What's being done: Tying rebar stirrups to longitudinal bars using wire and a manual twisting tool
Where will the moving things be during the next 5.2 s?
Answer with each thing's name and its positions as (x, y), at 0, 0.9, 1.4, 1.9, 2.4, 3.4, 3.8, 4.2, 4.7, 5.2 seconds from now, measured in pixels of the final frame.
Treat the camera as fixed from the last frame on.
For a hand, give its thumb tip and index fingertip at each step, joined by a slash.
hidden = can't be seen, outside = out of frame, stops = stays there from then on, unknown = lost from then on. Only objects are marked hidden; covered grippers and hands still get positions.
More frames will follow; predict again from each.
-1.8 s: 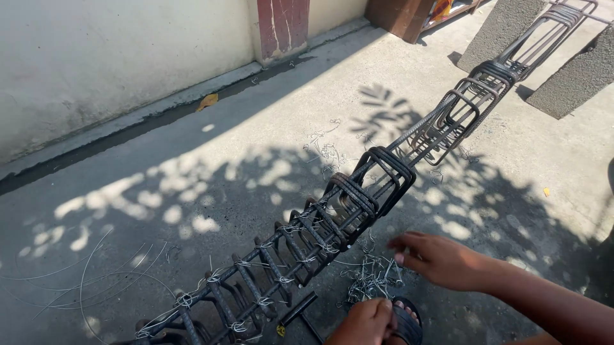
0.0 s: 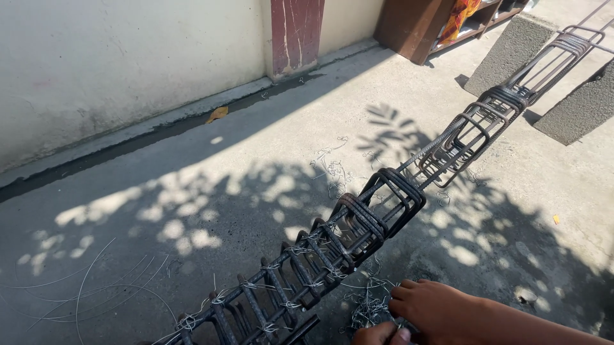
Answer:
thin silver tie wire: (396, 322) (394, 294) (418, 327) (384, 316) (382, 312) (378, 278) (376, 271) (382, 267) (380, 267) (394, 274)
left hand: (402, 328)/(402, 344) (385, 305)/(392, 279) unknown
right hand: (411, 335)/(398, 315) (410, 302)/(424, 312) (433, 328)/(441, 327) (404, 320)/(403, 315) (393, 317)/(410, 307) (431, 251)/(430, 260) (409, 277)/(409, 283) (398, 309)/(397, 307) (404, 290)/(407, 288) (412, 296)/(409, 296)

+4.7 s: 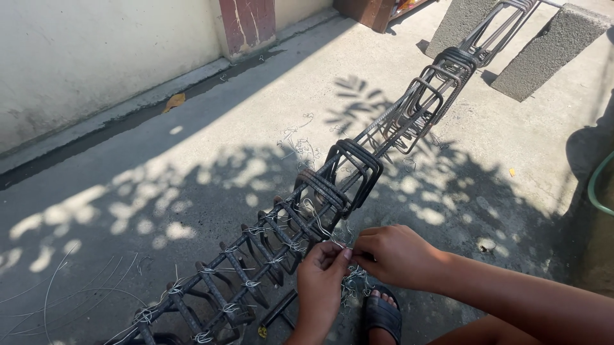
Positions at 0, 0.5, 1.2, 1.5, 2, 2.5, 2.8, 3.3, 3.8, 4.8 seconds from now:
thin silver tie wire: (338, 243) (350, 248) (326, 273) (333, 271) (341, 266) (360, 277) (351, 274) (364, 268) (348, 247) (312, 217)
left hand: (347, 255)/(346, 250) (349, 260)/(353, 244) (324, 279)/(335, 282) (330, 273)/(342, 273) (332, 271)/(344, 276) (349, 286)/(345, 301) (341, 278)/(339, 292) (349, 278)/(361, 293) (344, 259)/(353, 282) (291, 221)/(309, 244)
right hand: (361, 262)/(364, 260) (368, 267)/(367, 267) (407, 247)/(410, 247) (368, 236)/(352, 217) (364, 269)/(360, 266) (368, 281)/(383, 301) (362, 271)/(383, 295) (372, 266)/(392, 289) (380, 233)/(377, 225) (335, 222)/(329, 220)

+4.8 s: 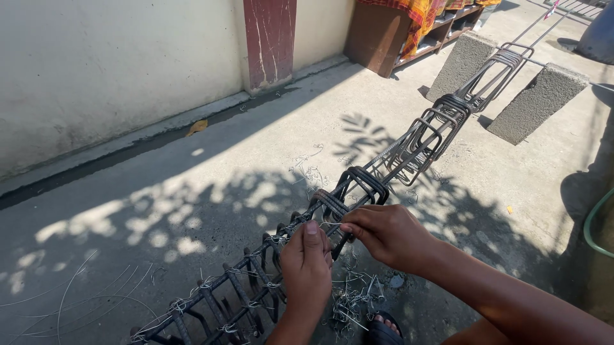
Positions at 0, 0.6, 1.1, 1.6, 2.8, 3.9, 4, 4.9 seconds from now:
thin silver tie wire: (329, 224) (258, 234) (239, 240) (254, 232) (351, 242) (366, 293) (367, 292) (378, 288)
left hand: (312, 227)/(325, 248) (233, 218)/(257, 227) (203, 215)/(236, 228) (236, 231)/(254, 220) (332, 246)/(348, 265) (379, 315)/(394, 310) (378, 315)/(392, 318) (370, 310)/(382, 329)
right hand: (348, 229)/(343, 228) (271, 241)/(270, 261) (245, 276)/(231, 270) (270, 257)/(284, 272) (381, 218)/(366, 219) (343, 272)/(357, 285) (344, 265)/(354, 281) (363, 213)/(382, 238)

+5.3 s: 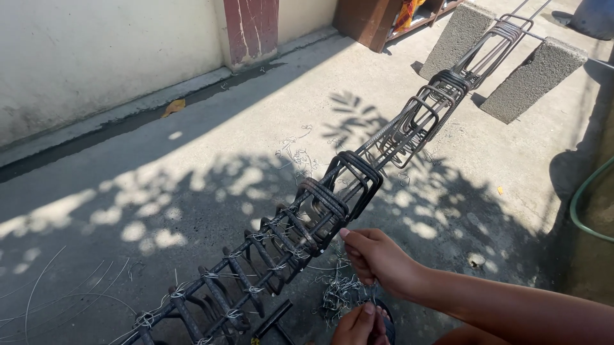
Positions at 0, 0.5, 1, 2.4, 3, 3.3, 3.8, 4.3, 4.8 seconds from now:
thin silver tie wire: (367, 287) (357, 280) (358, 280) (374, 296) (392, 343) outside (328, 305) (336, 280) (339, 282)
left hand: (365, 302)/(383, 316) (357, 300)/(374, 307) (364, 309)/(378, 311) (393, 338)/outside unknown
right hand: (342, 233)/(361, 256) (339, 234)/(343, 257) (348, 251)/(359, 261) (353, 262)/(358, 280) (346, 324)/(345, 342) (337, 343)/outside (351, 300)/(340, 296) (357, 271)/(359, 281) (347, 283)/(366, 294)

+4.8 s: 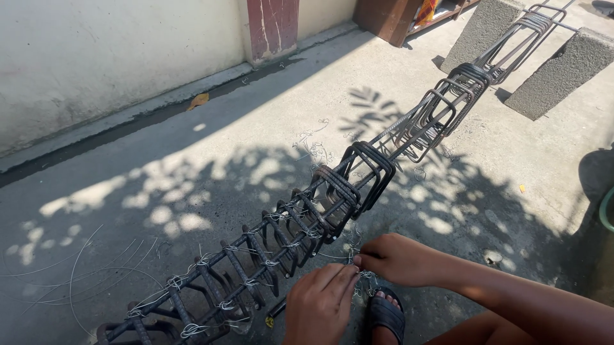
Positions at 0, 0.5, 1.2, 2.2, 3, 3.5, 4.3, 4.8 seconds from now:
thin silver tie wire: (351, 259) (352, 218) (351, 235) (324, 228) (323, 224) (308, 215) (309, 221) (309, 221)
left hand: (354, 280)/(353, 270) (305, 204)/(311, 204) (301, 232)/(300, 234) (309, 230)/(306, 226) (320, 248)/(317, 245) (324, 246)/(321, 243) (294, 221)/(293, 217) (234, 221)/(241, 228)
right hand: (359, 260)/(377, 273) (369, 225)/(366, 235) (396, 242)/(390, 251) (335, 242)/(338, 238) (338, 228)/(336, 222) (313, 218)/(325, 226) (363, 314)/(370, 302) (290, 328)/(279, 313)

